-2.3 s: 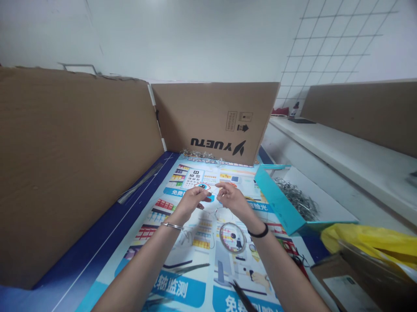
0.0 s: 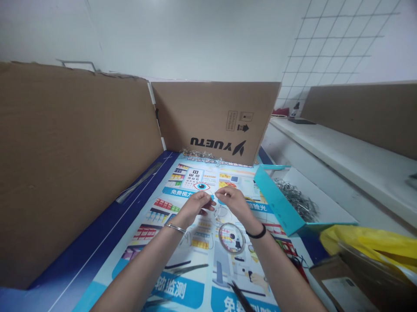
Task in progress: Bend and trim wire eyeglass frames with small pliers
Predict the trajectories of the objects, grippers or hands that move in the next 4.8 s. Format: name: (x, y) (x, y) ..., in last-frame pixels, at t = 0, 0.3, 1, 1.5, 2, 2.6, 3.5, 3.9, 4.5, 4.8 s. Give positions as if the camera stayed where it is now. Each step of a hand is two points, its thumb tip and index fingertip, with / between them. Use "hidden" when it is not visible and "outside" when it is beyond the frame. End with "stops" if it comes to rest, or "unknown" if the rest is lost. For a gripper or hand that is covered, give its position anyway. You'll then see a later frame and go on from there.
left hand: (212, 195)/(211, 202) (214, 197)/(213, 204) (214, 197)/(211, 202) (214, 197)/(212, 203) (214, 198)/(212, 203) (214, 196)/(212, 202) (217, 202)/(212, 203) (215, 202)/(209, 203) (209, 194)/(202, 194) (208, 193)/(203, 194)
right hand: (217, 195)/(216, 197) (220, 199)/(219, 201) (221, 206)/(219, 200) (220, 201)/(219, 198) (221, 202)/(219, 199) (219, 199)/(220, 198) (216, 204)/(217, 202) (217, 201)/(217, 201) (240, 206)/(242, 195) (240, 204)/(239, 199)

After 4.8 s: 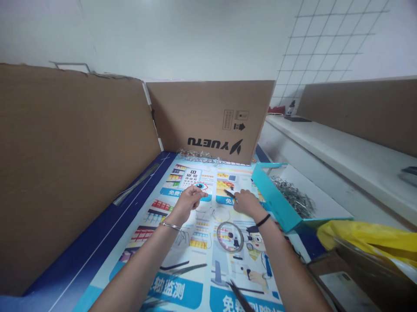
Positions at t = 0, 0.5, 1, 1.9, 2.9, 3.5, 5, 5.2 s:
thin silver wire frame piece: (208, 196) (208, 194) (209, 196) (212, 207) (211, 201) (210, 201) stops
small yellow-handled pliers: (233, 197) (231, 191) (222, 189) (211, 196) (223, 198) stops
left hand: (205, 193)/(200, 193) (205, 192)/(201, 193) (207, 193)/(203, 195) (217, 207)/(215, 206) (209, 196)/(208, 198) (209, 197)/(206, 200) stops
right hand: (238, 203)/(237, 198) (235, 197)/(234, 192) (219, 194)/(220, 191) (210, 200)/(212, 202) (224, 204)/(226, 196) (223, 204)/(224, 199) stops

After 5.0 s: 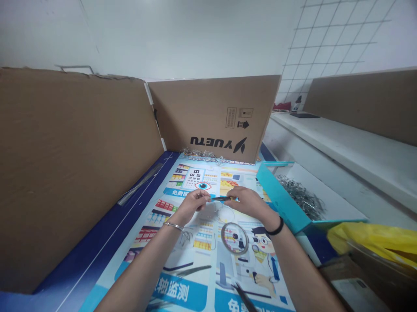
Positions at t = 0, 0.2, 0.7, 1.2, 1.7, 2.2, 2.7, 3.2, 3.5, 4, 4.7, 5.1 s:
thin silver wire frame piece: (212, 200) (212, 200) (212, 200) (212, 201) (212, 201) (212, 201) (212, 200) (211, 201) (211, 202) (209, 202) (206, 202) (204, 205)
left hand: (210, 197)/(208, 199) (210, 198)/(208, 198) (210, 198)/(208, 199) (210, 199)/(208, 199) (210, 198)/(208, 199) (210, 196)/(209, 200) (208, 197)/(209, 198) (208, 199)/(208, 200) (208, 199)/(208, 200) (207, 200)/(207, 203) (202, 199)/(200, 202) (200, 202)/(201, 204)

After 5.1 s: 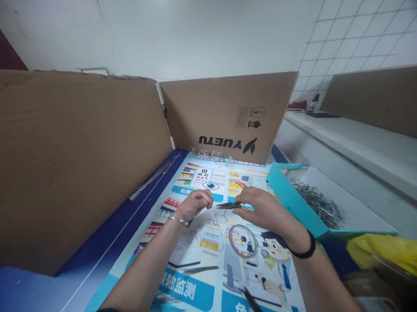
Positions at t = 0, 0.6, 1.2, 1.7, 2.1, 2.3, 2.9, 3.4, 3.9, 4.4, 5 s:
thin silver wire frame piece: (212, 205) (215, 205) (215, 203) (215, 203) (215, 202) (215, 201) (215, 202) (217, 202) (216, 196) (205, 189) (203, 190)
small yellow-handled pliers: (233, 205) (230, 204) (229, 204) (229, 203) (230, 202) (230, 202) (230, 203) (230, 203) (240, 194) (234, 205) (212, 225)
left hand: (209, 202)/(210, 204) (212, 201)/(211, 204) (213, 201)/(211, 203) (213, 201)/(211, 203) (213, 200)/(212, 201) (213, 199)/(212, 201) (213, 200)/(211, 203) (214, 200)/(215, 201) (212, 196)/(212, 196) (203, 188)/(202, 189) (202, 188)/(201, 189)
right hand: (234, 210)/(235, 205) (231, 209)/(233, 205) (231, 207)/(233, 204) (231, 207)/(233, 203) (231, 206)/(233, 203) (231, 205)/(234, 203) (231, 206)/(233, 203) (231, 207)/(233, 203) (239, 197)/(241, 195) (233, 209)/(234, 206) (211, 228)/(216, 225)

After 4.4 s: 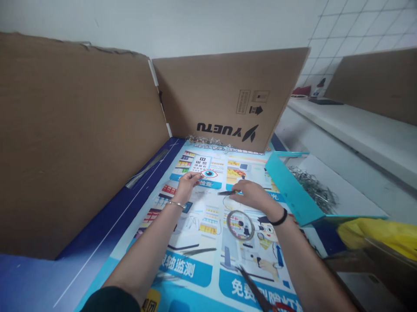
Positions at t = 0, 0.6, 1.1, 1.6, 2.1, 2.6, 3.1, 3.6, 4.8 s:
thin silver wire frame piece: (204, 177) (202, 178) (200, 179) (201, 179) (201, 180) (201, 180) (207, 182) (214, 187) (212, 186)
small yellow-handled pliers: (232, 192) (210, 211) (214, 209) (224, 220) (213, 224) (214, 224) (232, 192) (231, 191) (231, 187)
left hand: (201, 176)/(200, 176) (200, 175)/(200, 176) (200, 175)/(200, 177) (201, 177)/(201, 178) (201, 177)/(201, 178) (201, 177)/(201, 178) (206, 179)/(206, 180) (210, 188)/(210, 190) (207, 183)/(208, 185)
right hand: (231, 195)/(233, 193) (209, 214)/(215, 211) (214, 212)/(218, 209) (225, 224)/(227, 220) (215, 226)/(218, 222) (216, 226)/(219, 224) (233, 196)/(234, 196) (232, 194)/(234, 198) (230, 191)/(232, 185)

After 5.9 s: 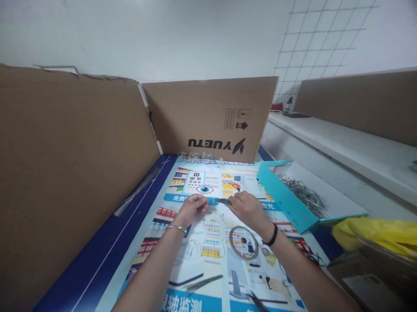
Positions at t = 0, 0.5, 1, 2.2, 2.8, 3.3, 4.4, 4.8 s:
left hand: (207, 199)/(206, 201) (208, 200)/(206, 202) (208, 200)/(207, 202) (212, 204)/(212, 202) (213, 206)/(212, 207) (213, 204)/(212, 206) (212, 209)/(210, 208) (212, 209)/(210, 208)

